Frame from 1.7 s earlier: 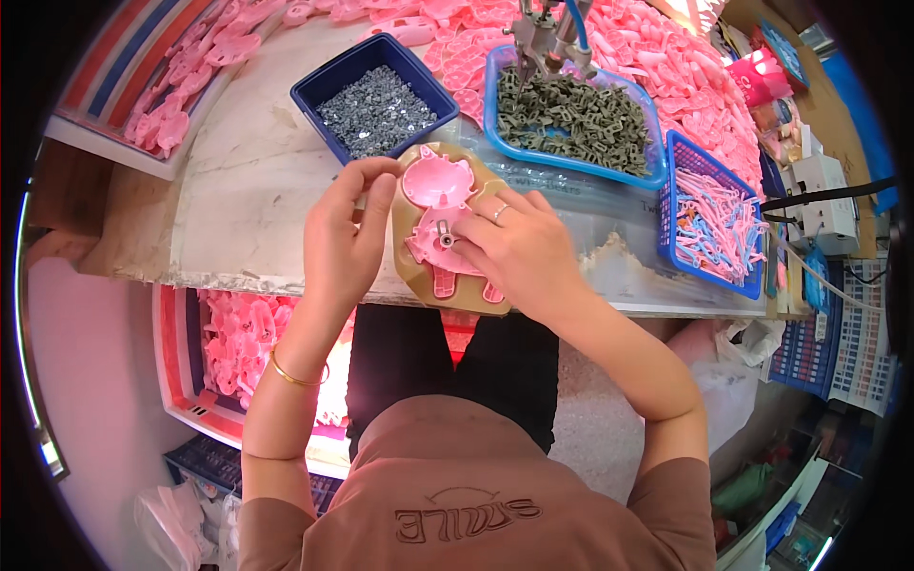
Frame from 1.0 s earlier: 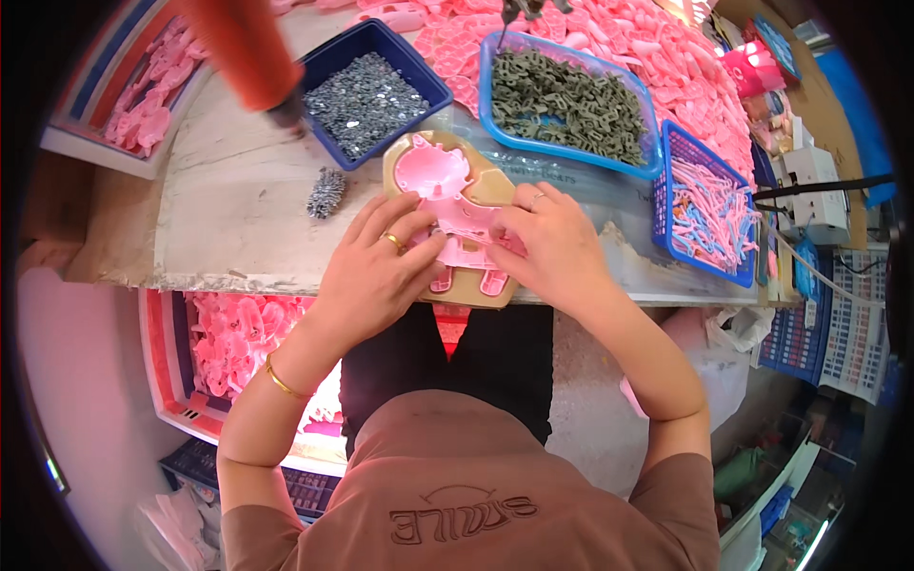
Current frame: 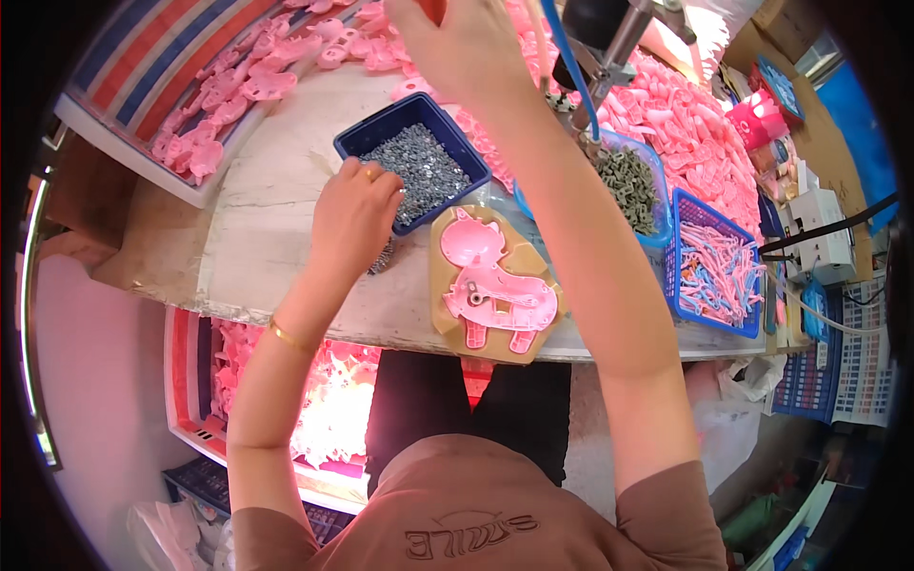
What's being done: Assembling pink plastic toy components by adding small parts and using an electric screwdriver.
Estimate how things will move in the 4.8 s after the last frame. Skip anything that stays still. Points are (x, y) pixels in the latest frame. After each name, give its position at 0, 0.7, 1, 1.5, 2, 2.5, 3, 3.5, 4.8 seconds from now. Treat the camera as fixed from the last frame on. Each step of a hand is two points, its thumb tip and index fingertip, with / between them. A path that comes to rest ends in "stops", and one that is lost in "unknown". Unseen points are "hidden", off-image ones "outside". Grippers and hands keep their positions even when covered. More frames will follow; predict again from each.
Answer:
pink toy body shell: (490, 283) (490, 283) (490, 283) (490, 283) (490, 283) (495, 302) (497, 283) stops
orange electric screwdriver: (431, 9) (504, 44) (558, 78) (565, 113) (565, 122) (533, 153) (644, 173) (638, 176) hidden
black auto-feed screwdriver with blue hose: (603, 31) (603, 31) (603, 31) hidden hidden hidden hidden hidden (600, 154)
left hand: (405, 201)/(399, 190) (425, 193)/(423, 188) (478, 247)/(471, 241) (497, 270)/(490, 258) (495, 289)/(487, 265) (478, 333)/(477, 263) (495, 338)/(508, 296) (497, 328)/(511, 300) (492, 326)/(487, 274)
right hand: (400, 14)/outside (438, 94)/(459, 67) (467, 146)/(466, 108) (488, 173)/(478, 132) (489, 184)/(475, 152) (461, 232)/(461, 187) (555, 237)/(549, 200) (547, 239)/(545, 224) (666, 15)/outside

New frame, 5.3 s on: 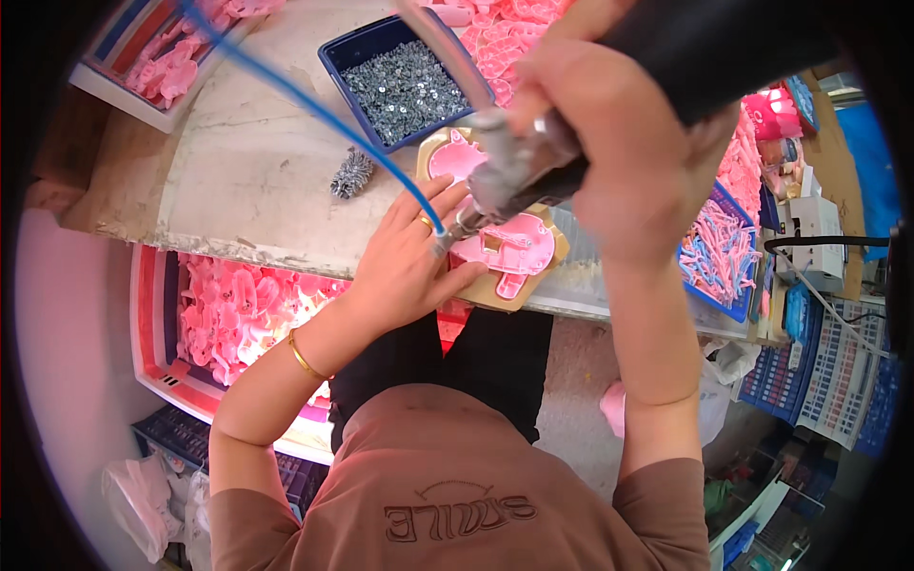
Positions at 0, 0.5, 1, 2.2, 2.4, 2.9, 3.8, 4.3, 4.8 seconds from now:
black auto-feed screwdriver with blue hose: (571, 143) (709, 26) outside stops
pink toy leg piece: hidden hidden hidden (552, 226) (535, 234) (518, 254) (515, 276) stops
pink toy leg piece: hidden hidden hidden hidden hidden (598, 128) (458, 262) stops
left hand: (475, 270)/(474, 206) (460, 272)/(455, 256) (253, 351)/(239, 293) (513, 287)/(544, 254) (495, 296)/(524, 267) (493, 312)/(511, 279) (439, 300)/(452, 288) (437, 298)/(445, 285) (462, 317)/(472, 306)

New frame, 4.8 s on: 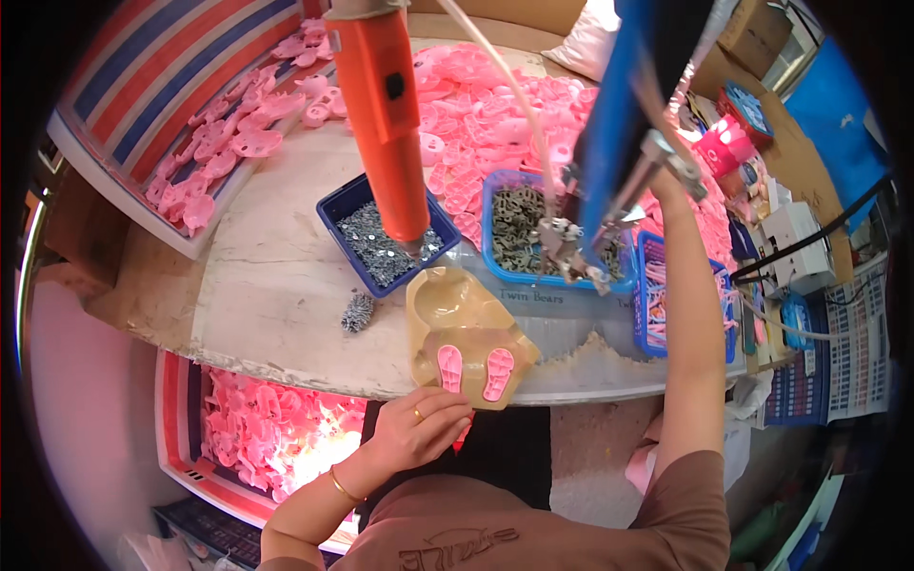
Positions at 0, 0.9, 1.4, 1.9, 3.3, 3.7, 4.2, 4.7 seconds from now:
small olive plastic connector: hidden hidden hidden hidden (561, 245) (504, 343) (492, 342) (506, 354)
left hand: (460, 419)/(466, 409) (454, 432)/(460, 425) (463, 403)/(470, 381) (486, 375)/(484, 322) (491, 362)/(489, 312) (507, 353)/(510, 334) (491, 340)/(499, 336) (497, 335)/(502, 340)
right hand: (618, 141)/(614, 128) (454, 286)/(431, 260) (519, 368)/(510, 319) (509, 380)/(508, 330) (567, 258)/(560, 244) (593, 312)/(587, 295) (672, 278)/(677, 277) (623, 317)/(619, 315)

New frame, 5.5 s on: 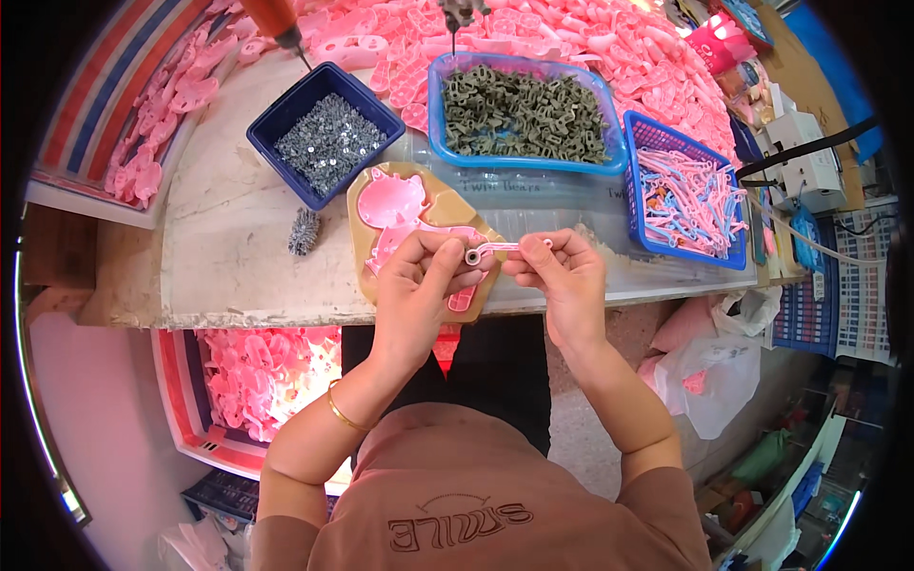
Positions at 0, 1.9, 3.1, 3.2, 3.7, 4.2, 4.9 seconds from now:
orange electric screwdriver: (271, 17) (271, 17) (271, 17) (271, 17) outside (377, 9) (436, 26)
pink toy body shell: (411, 231) (409, 230) (418, 236) (418, 239) (430, 243) stops
small olive plastic connector: (471, 257) hidden hidden hidden (412, 256) stops
thin pink plastic rod: (511, 247) hidden (440, 259) (441, 258) stops
left hand: (451, 241)/(466, 240) (404, 294)/(404, 262) (412, 298)/(406, 262) (412, 297)/(407, 260) (335, 185)/(333, 175) (349, 164)/(348, 166) (405, 220)/(392, 212)
right hand: (528, 238)/(526, 241) (422, 252)/(427, 247) (452, 258)/(464, 242) (393, 209)/(408, 176) (212, 23)/outside (308, 75)/(336, 37) (310, 115)/(315, 86)

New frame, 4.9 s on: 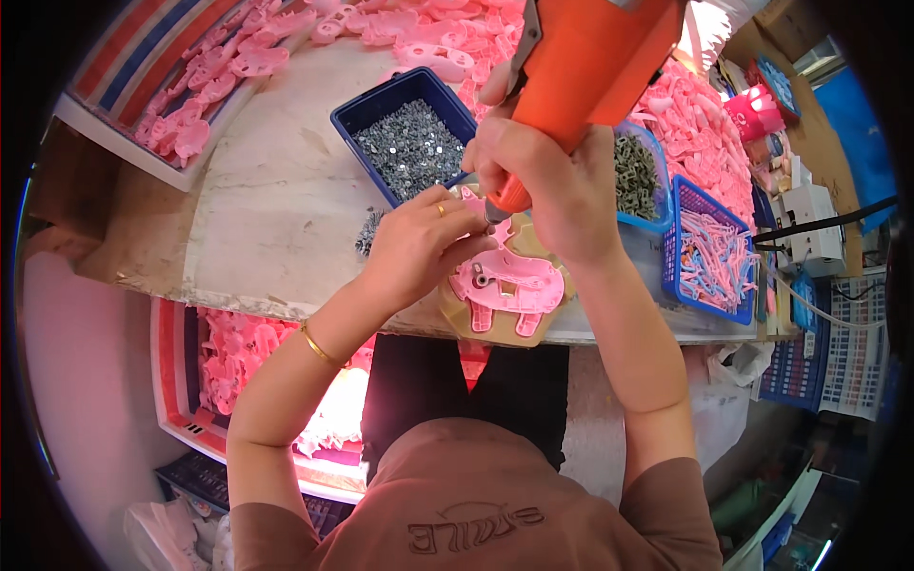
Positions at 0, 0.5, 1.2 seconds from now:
orange electric screwdriver: (578, 79) (573, 109) (633, 178)
left hand: (487, 244)/(477, 233) (496, 266)/(485, 258) (515, 310)/(512, 287)
right hand: (487, 130)/(476, 98) (488, 177)/(484, 139) (566, 221)/(560, 192)

